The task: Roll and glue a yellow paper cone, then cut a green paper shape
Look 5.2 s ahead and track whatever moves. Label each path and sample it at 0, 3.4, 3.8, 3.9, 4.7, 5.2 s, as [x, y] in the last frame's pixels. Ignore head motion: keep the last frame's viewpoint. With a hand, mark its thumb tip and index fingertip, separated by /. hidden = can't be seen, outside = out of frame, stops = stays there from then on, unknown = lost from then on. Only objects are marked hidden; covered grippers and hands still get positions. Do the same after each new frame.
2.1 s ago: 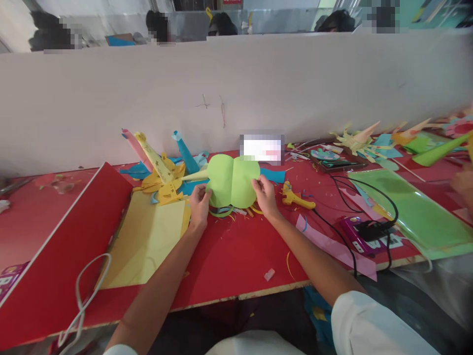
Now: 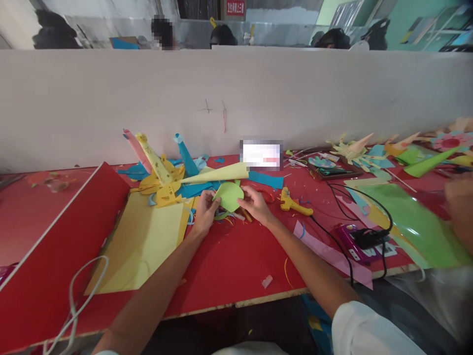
green paper shape: [229, 195] [222, 144] [216, 135] [217, 138] [219, 142] [212, 134]
scissors with yellow and red handles: [245, 212] [245, 212] [245, 212] [245, 212] [246, 189] [248, 181]
left hand: [221, 197]/[214, 199] [216, 147]/[206, 158] [215, 149]/[205, 146] [216, 151]/[208, 148] [216, 155]/[207, 150] [216, 149]/[202, 143]

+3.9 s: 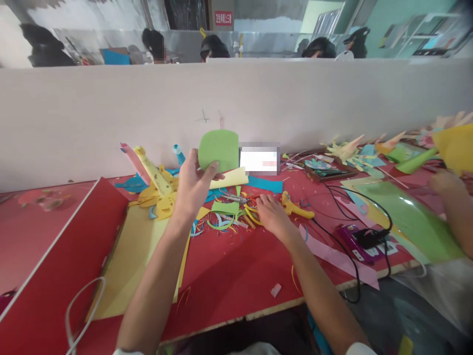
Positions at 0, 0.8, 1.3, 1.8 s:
scissors with yellow and red handles: [248, 203] [250, 197] [252, 191] [258, 196]
right hand: [262, 208]/[255, 204] [261, 203]/[257, 189] [245, 199]/[258, 192] [240, 208]/[245, 197]

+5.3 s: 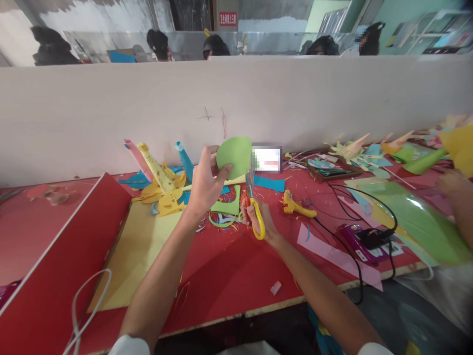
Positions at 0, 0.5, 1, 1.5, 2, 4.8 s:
green paper shape: [234, 157] [233, 159] [235, 162] [238, 164] [242, 168] [234, 156]
left hand: [231, 167]/[224, 155] [229, 172]/[224, 149] [233, 175]/[227, 148] [237, 176]/[231, 149] [241, 177]/[234, 154] [236, 173]/[226, 160]

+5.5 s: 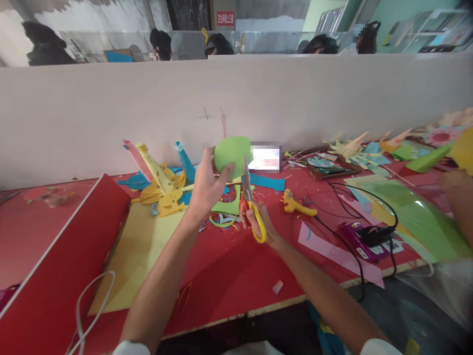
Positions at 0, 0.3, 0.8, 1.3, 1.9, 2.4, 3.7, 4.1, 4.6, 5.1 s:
green paper shape: [233, 156] [232, 157] [231, 158] [231, 159] [232, 162] [232, 164] [240, 168] [238, 174] [236, 181] [248, 188]
scissors with yellow and red handles: [249, 199] [250, 199] [250, 198] [250, 198] [251, 198] [251, 198] [253, 198] [254, 197] [262, 194] [280, 190]
right hand: [247, 209]/[243, 214] [248, 209]/[243, 215] [254, 207]/[244, 217] [255, 205]/[244, 216] [256, 204]/[244, 216] [256, 204]/[245, 218] [254, 201]/[248, 217] [257, 199]/[247, 216] [247, 201]/[250, 206] [252, 196]/[261, 197]

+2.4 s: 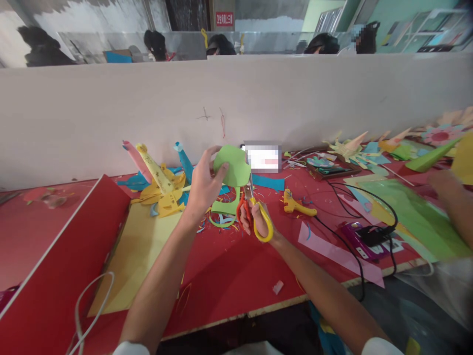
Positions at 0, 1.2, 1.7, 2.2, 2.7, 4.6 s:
green paper shape: [232, 165] [239, 169] [238, 175] [236, 181] [248, 188] [229, 157]
scissors with yellow and red handles: [251, 198] [253, 198] [254, 197] [262, 194] [280, 190] [249, 197]
left hand: [228, 168]/[225, 151] [234, 173]/[231, 158] unknown
right hand: [255, 204]/[245, 218] [254, 201]/[247, 217] [256, 200]/[247, 216] [246, 201]/[250, 207] [252, 196]/[260, 197] [245, 208]/[243, 213]

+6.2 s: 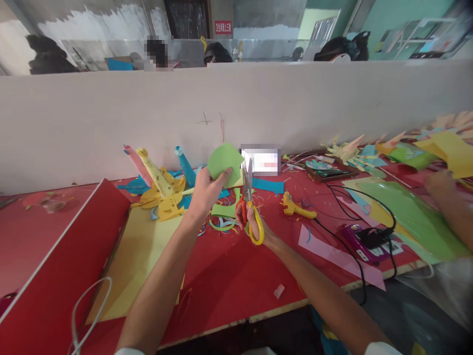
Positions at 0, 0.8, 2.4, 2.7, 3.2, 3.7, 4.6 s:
green paper shape: [225, 164] [233, 170] hidden [227, 168] [225, 167] [227, 169] [231, 169]
left hand: [231, 170]/[226, 178] [239, 176]/[233, 180] unknown

